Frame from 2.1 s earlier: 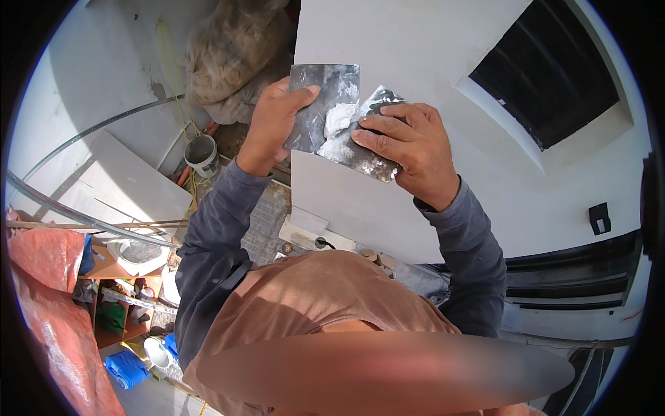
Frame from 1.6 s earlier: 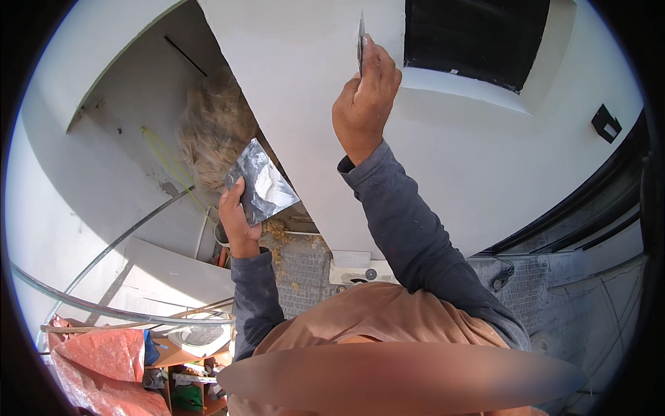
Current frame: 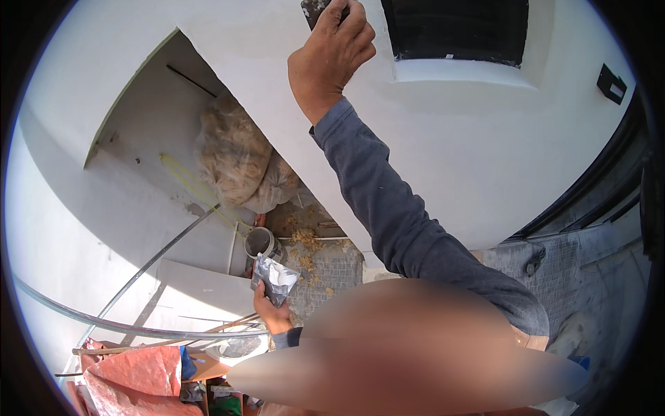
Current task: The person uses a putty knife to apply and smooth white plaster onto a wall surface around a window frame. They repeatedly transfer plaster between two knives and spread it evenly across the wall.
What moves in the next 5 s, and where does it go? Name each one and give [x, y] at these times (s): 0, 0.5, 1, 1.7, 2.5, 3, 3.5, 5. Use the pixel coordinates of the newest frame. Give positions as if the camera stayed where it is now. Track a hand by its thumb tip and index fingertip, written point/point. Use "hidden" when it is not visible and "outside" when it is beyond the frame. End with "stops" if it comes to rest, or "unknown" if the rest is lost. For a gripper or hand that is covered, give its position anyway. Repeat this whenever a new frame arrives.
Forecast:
dark metal putty blade with plaster lump: [274, 279] [274, 263] [276, 273] [273, 267] [270, 254] [303, 218] [328, 179] [317, 106]
plaster-smeared metal putty blade: [325, 10] [286, 44] [293, 33] [262, 66] [270, 55] [290, 260] [415, 195] outside
left hand: [257, 281]/[260, 273] [258, 266]/[259, 258] [259, 276]/[263, 268] [257, 270]/[260, 263] [254, 257]/[257, 249] [289, 239]/[299, 227] [307, 172]/[316, 159] [291, 106]/[300, 99]
right hand: [314, 33]/outside [282, 60]/[290, 23] [285, 46]/[291, 14] [254, 79]/[255, 50] [261, 70]/[262, 37] [315, 268]/[284, 275] [439, 200]/[407, 200] outside

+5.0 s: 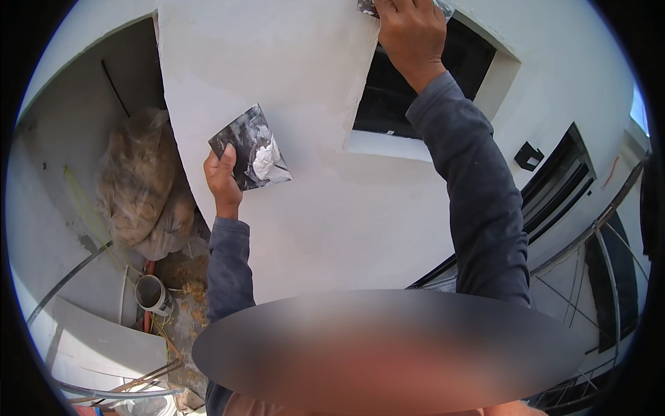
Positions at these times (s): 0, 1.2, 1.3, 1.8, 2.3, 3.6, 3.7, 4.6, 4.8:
dark metal putty blade with plaster lump: [251, 151] [254, 149] [254, 150] [288, 147] [321, 155] [234, 127] stops
plaster-smeared metal putty blade: [403, 6] outside [380, 27] [394, 121] [379, 170] [371, 25] [377, 10] [414, 10] [410, 11]
left hand: [226, 146]/[235, 140] [230, 148]/[240, 139] [230, 150]/[239, 139] [252, 142]/[266, 131] [300, 122]/[312, 125] [214, 137]/[219, 127] [213, 138]/[218, 129] stops
right hand: [381, 3]/outside outside [378, 36]/[356, 15] [400, 147]/[395, 115] [405, 182]/[375, 180] [378, 24]/[355, 5] [391, 16]/outside [404, 13]/[406, 8] [401, 10]/[403, 10]

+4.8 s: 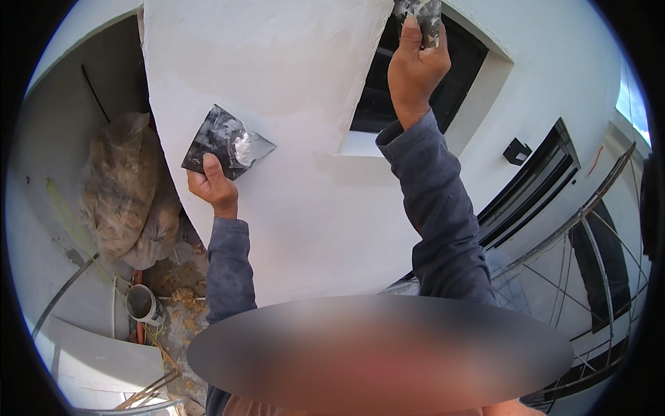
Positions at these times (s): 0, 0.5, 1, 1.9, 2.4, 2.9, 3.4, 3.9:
plaster-smeared metal putty blade: [418, 19] [398, 44] [399, 12] [383, 65] [357, 59] [357, 34] [372, 47] hidden
right hand: [409, 17]/[409, 16] [397, 62]/[400, 54] [387, 23]/outside [384, 68]/[356, 45] [348, 65]/[321, 40] [338, 31]/[330, 1] [355, 59]/[339, 32] outside

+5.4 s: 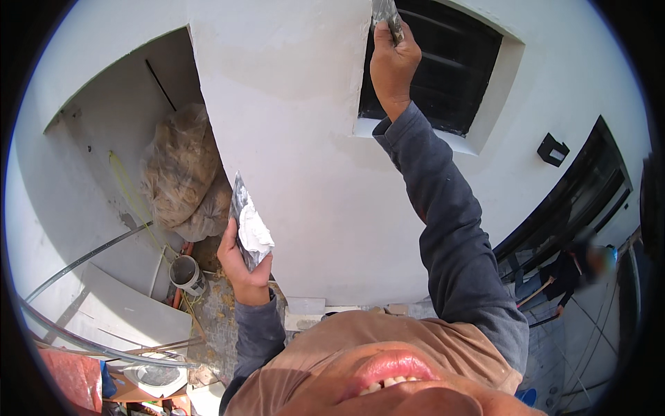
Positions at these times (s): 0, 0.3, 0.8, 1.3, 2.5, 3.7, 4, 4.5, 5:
dark metal putty blade with plaster lump: [249, 223] [270, 216] [287, 226] [295, 200] [293, 192] [314, 180] [305, 164] [258, 136] [260, 130]
plaster-smeared metal putty blade: [387, 15] [395, 30] [366, 6] [316, 214] [396, 108] [362, 191] [375, 201] [403, 141] [406, 17]
left hand: [230, 218]/[240, 208] [250, 212]/[264, 198] [266, 221]/[278, 208] [276, 196]/[287, 189] [268, 184]/[282, 173] [286, 170]/[296, 161] [285, 156]/[293, 147] [239, 133]/[248, 121] [236, 126]/[246, 116]
right hand: [379, 26]/[382, 11] [399, 50]/[399, 25] [348, 3]/outside [335, 221]/[313, 201] [401, 130]/[397, 108] [382, 206]/[354, 183] [387, 224]/[371, 211] [404, 157]/[392, 134] [400, 11]/[397, 1]

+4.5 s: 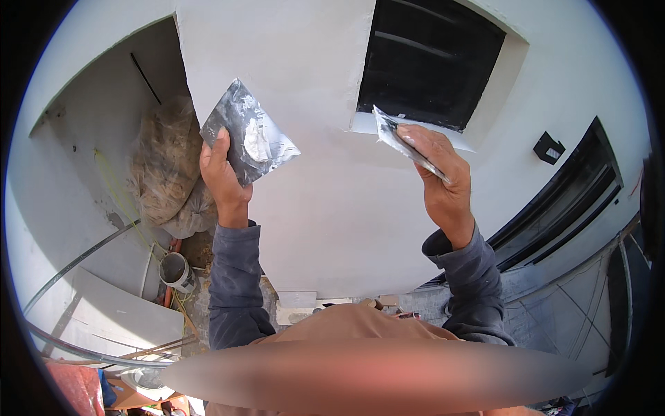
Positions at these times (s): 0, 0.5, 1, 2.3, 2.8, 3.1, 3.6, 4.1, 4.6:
dark metal putty blade with plaster lump: [247, 134] [248, 126] hidden [252, 125] [254, 125] stops
plaster-smeared metal putty blade: [407, 142] [410, 9] [410, 10] [402, 27] [370, 73] [401, 19] [360, 101] outside [352, 117]
right hand: [408, 160]/[397, 136] [405, 2]/outside outside [402, 51]/[404, 25] [363, 84]/[343, 61] [388, 30]/[372, 6] [358, 104]/[339, 86] outside [351, 137]/[333, 110]

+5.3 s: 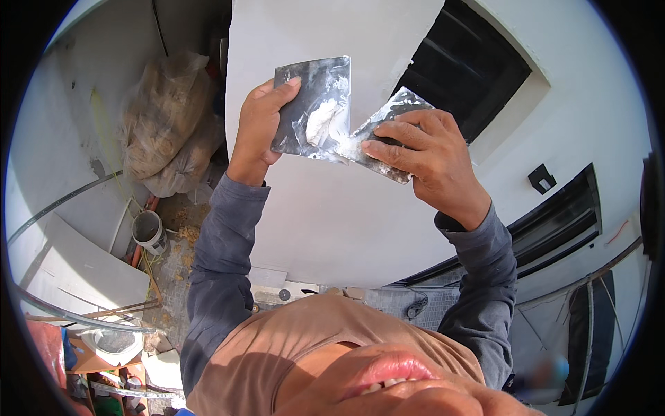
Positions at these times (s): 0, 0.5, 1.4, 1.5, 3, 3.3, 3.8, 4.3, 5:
dark metal putty blade with plaster lump: [314, 109] [276, 82] [276, 88] [276, 88] [272, 84] [269, 84] [302, 131] [286, 202] [267, 224]
plaster-smeared metal putty blade: [391, 135] outside [402, 39] [413, 21] [426, 21] [379, 104] [372, 153] [476, 27] [452, 22]
left hand: [289, 79]/[302, 81] [248, 73]/[259, 68] [248, 79]/[260, 74] [248, 80]/[259, 73] [243, 80]/[254, 72] [241, 78]/[252, 72] [285, 116]/[306, 113] [268, 184]/[282, 181] [250, 211]/[261, 204]
right hand: [409, 149]/[375, 140] outside [394, 44]/[382, 18] [406, 32]/[391, 7] [414, 25]/[403, 1] [373, 113]/[365, 88] [384, 170]/[364, 144] [474, 29]/[468, 22] [445, 21]/[439, 23]

